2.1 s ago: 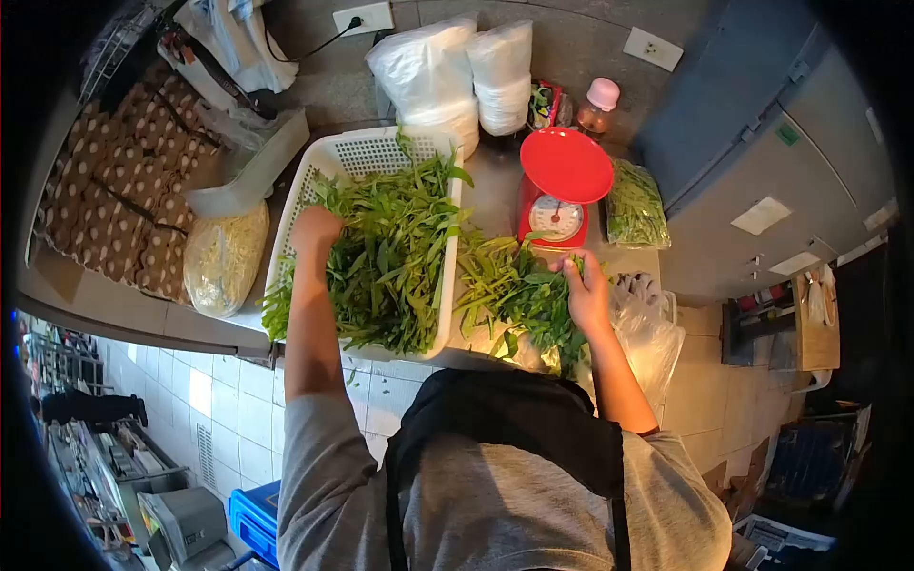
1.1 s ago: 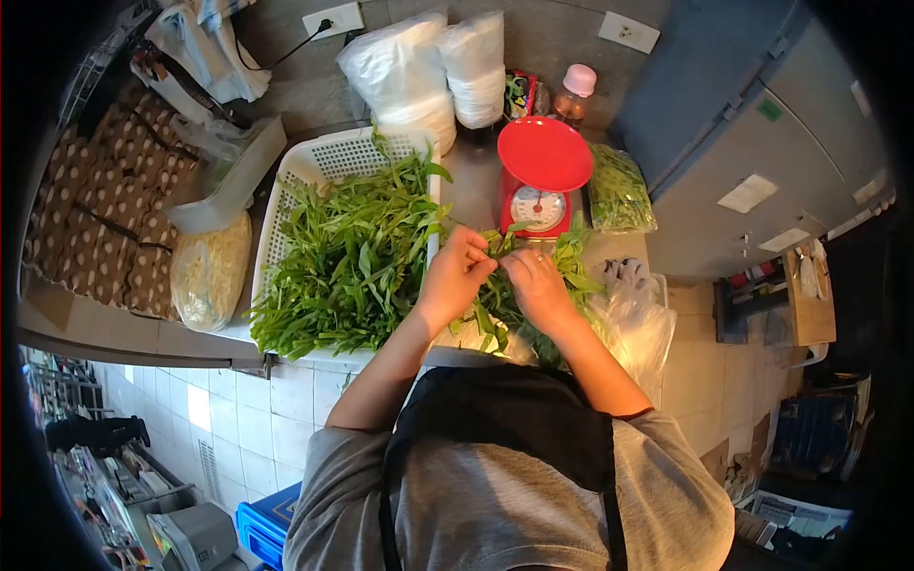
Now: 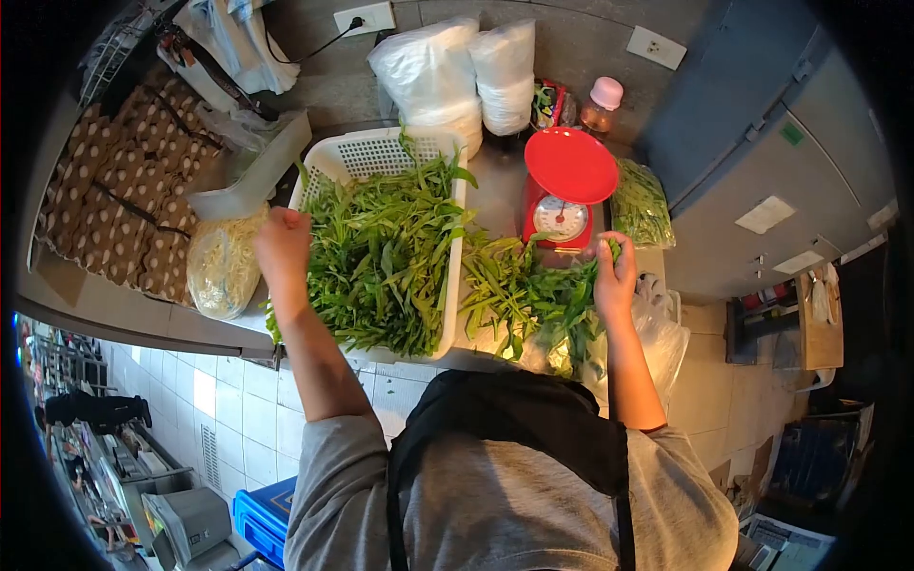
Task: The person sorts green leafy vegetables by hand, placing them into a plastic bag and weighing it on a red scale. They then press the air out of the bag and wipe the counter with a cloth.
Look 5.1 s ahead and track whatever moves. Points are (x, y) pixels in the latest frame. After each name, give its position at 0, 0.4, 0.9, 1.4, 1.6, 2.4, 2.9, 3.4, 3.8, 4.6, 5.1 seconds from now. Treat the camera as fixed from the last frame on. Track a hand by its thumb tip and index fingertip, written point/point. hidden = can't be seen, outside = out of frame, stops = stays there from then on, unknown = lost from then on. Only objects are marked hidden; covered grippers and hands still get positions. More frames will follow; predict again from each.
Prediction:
bunch of leafy green stems: (574, 293) (562, 291) (555, 300) (588, 287) (586, 286) (577, 289) (576, 293) (574, 294) (574, 291) (574, 285) (586, 292)
left hand: (302, 219)/(294, 223) (401, 225)/(395, 221) (488, 278)/(486, 270) (345, 231)/(332, 237) (347, 240)/(335, 244) (493, 250)/(490, 225) (480, 259)/(485, 232) (359, 237)/(340, 245) (316, 201)/(306, 207) (503, 247)/(504, 241) (460, 252)/(462, 235)
right hand: (601, 242)/(600, 240) (572, 243)/(571, 231) (562, 246)/(558, 242) (624, 239)/(622, 237) (620, 237)/(619, 235) (536, 260)/(533, 244) (594, 240)/(591, 238) (596, 243)/(591, 240) (596, 239)/(594, 235) (539, 256)/(536, 236) (615, 242)/(609, 241)

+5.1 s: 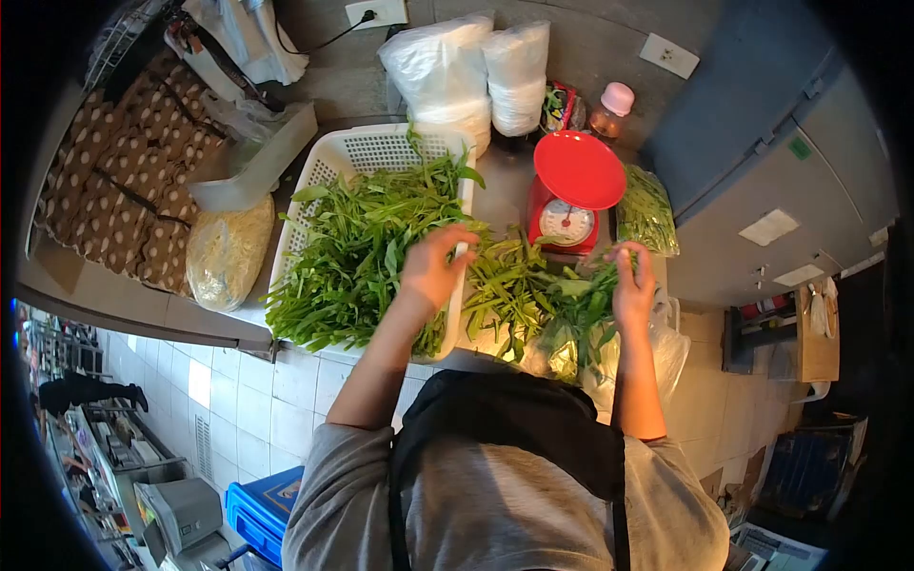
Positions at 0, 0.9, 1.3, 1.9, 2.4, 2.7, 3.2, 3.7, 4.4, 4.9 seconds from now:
bunch of leafy green stems: (591, 298) (588, 306) (585, 304) (582, 287) (565, 307) (592, 298) (561, 302) (575, 297) stops
left hand: (467, 254)/(470, 237) (313, 203)/(305, 193) (308, 210)/(306, 212) (486, 261)/(482, 259) (511, 278)/(505, 269) (385, 227)/(375, 217) (407, 225)/(402, 222) (522, 275)/(522, 266) (352, 242)/(336, 243) (301, 214)/(297, 208)
right hand: (622, 250)/(617, 249) (621, 253)/(617, 252) (612, 253)/(613, 250) (549, 261)/(539, 242) (583, 252)/(582, 249) (627, 250)/(624, 247) (564, 258)/(571, 244) (541, 276)/(541, 261) (607, 254)/(603, 253) (609, 252)/(605, 250)

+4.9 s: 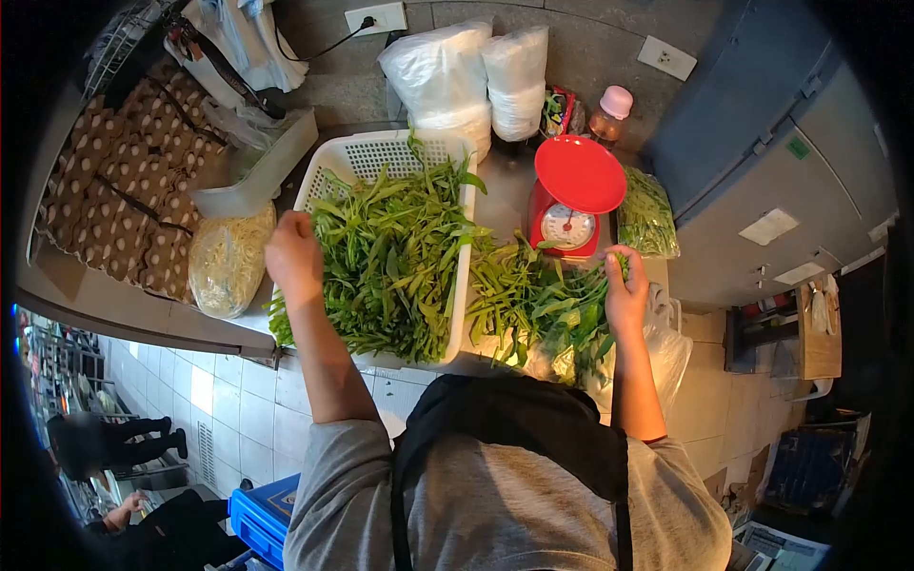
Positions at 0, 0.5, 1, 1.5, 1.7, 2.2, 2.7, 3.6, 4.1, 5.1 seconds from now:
bunch of leafy green stems: (580, 305) (574, 303) (583, 297) (584, 308) (599, 305) (594, 306) (583, 294) (573, 288) (611, 318) (609, 339)
clear plastic bag: (600, 360) (600, 360) (600, 360) (600, 360) (600, 360) (600, 360) (600, 360) (600, 360) (600, 360) (622, 364)
left hand: (304, 221)/(299, 215) (386, 226)/(386, 212) (505, 273)/(511, 264) (501, 283)/(503, 259) (381, 233)/(379, 229) (324, 232)/(319, 239) (370, 210)/(368, 195) (568, 307)/(565, 274) (602, 347)/(592, 277) (661, 448)/(667, 438)
right hand: (610, 255)/(607, 254) (588, 250)/(593, 242) (547, 272)/(550, 258) (614, 251)/(611, 249) (641, 254)/(638, 251) (622, 252)/(628, 247) (600, 255)/(609, 247) (587, 256)/(607, 220) (632, 279)/(621, 276) (622, 312)/(598, 315)

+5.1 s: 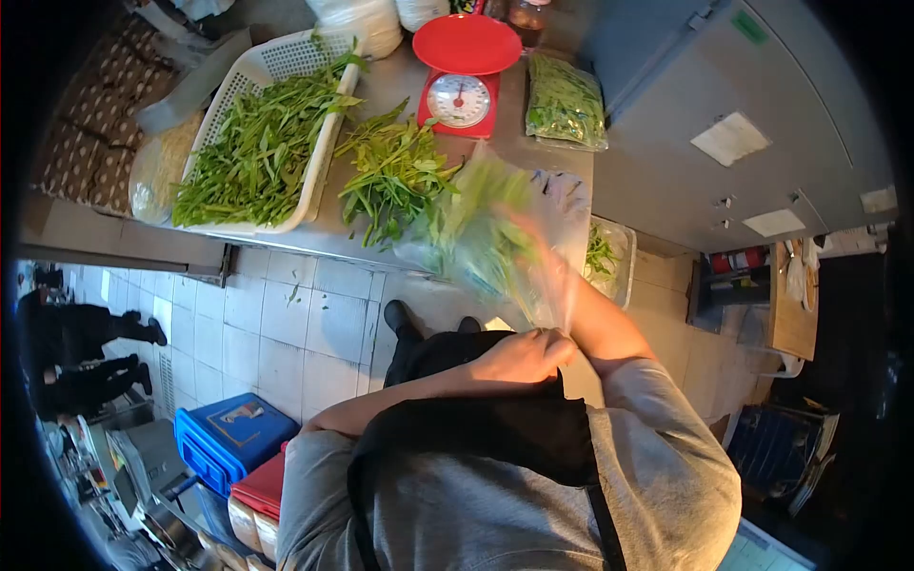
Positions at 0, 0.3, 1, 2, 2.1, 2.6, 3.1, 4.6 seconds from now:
bunch of leafy green stems: (488, 217) (474, 201) stops
clear plastic bag: (500, 246) (496, 233) (495, 218) stops
small bunch of leafy green stems: hidden hidden hidden (230, 88) (223, 73) (330, 115) (354, 113) (390, 121)
left hand: (554, 367)/(558, 352) (546, 358)/(558, 339) (505, 255)/(516, 217) (232, 72)/(227, 71) (223, 51)/(216, 47) (323, 101)/(326, 92) (340, 117)/(341, 110) (239, 134)/(252, 101)
right hand: (503, 183)/(476, 187) (500, 173)/(471, 178) (568, 242)/(561, 231) (374, 134)/(377, 132) (369, 128)/(372, 126) (349, 108)/(342, 90) (361, 115)/(357, 102) (415, 106)/(409, 108)

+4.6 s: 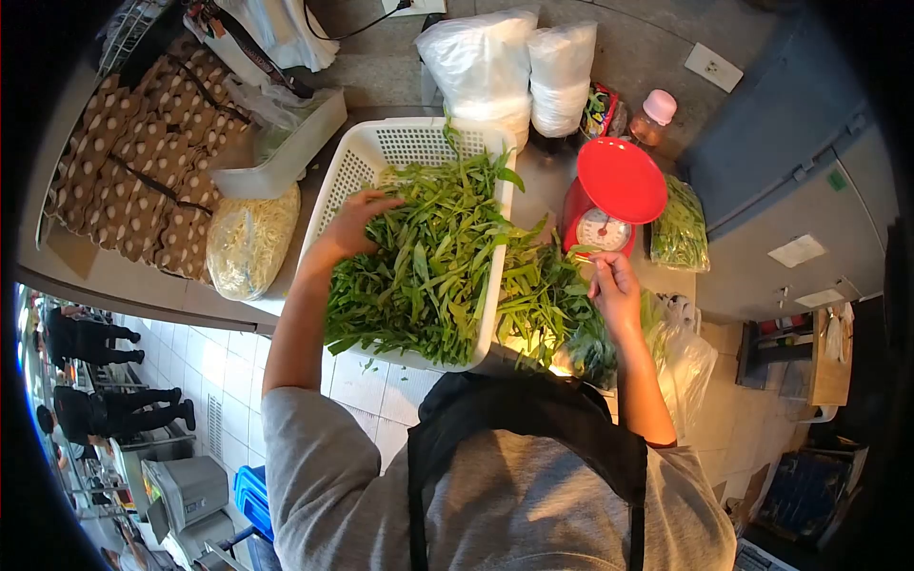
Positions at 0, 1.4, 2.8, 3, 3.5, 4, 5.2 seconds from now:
small bunch of leafy green stems: (574, 271) (584, 267) (584, 273) (617, 287) (657, 314) (635, 339) (607, 305)
left hand: (378, 240)/(397, 206) (373, 123)/(369, 116) (553, 256)/(559, 238) (555, 253)/(563, 240) (571, 273)/(571, 259) (628, 286)/(629, 270) (586, 264)/(582, 243)
right hand: (599, 261)/(592, 261) (603, 263)/(594, 259) (605, 281)/(599, 283) (661, 278)/(650, 279) (701, 298)/(691, 298) (663, 313)/(667, 319) (644, 255)/(632, 258)

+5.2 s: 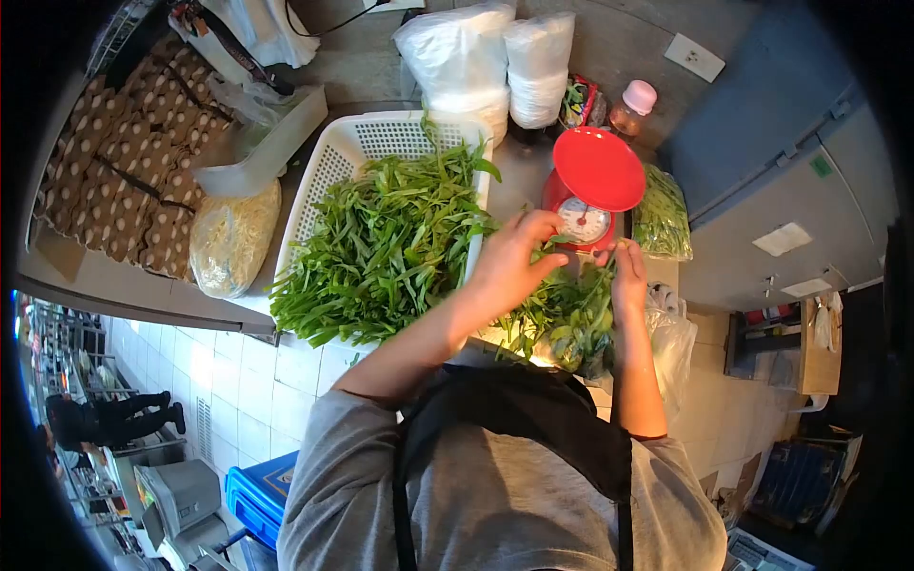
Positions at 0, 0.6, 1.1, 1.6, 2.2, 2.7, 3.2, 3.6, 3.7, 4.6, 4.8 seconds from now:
left hand: (561, 250)/(557, 229) (369, 209)/(369, 200) (379, 111)/(369, 94) (563, 231)/(564, 222) (417, 236)/(410, 210) (353, 220)/(355, 189) (407, 252)/(395, 245) (380, 188)/(374, 179) (377, 193)/(371, 186) (550, 269)/(542, 264) (537, 273)/(538, 247)
right hand: (622, 241)/(610, 245) (621, 245)/(611, 246) (620, 241)/(610, 237) (588, 237)/(584, 228) (617, 251)/(613, 247) (621, 254)/(616, 250) (615, 254)/(610, 252) (612, 252)/(608, 251) (607, 251)/(606, 247) (560, 269)/(559, 262) (617, 244)/(612, 241)

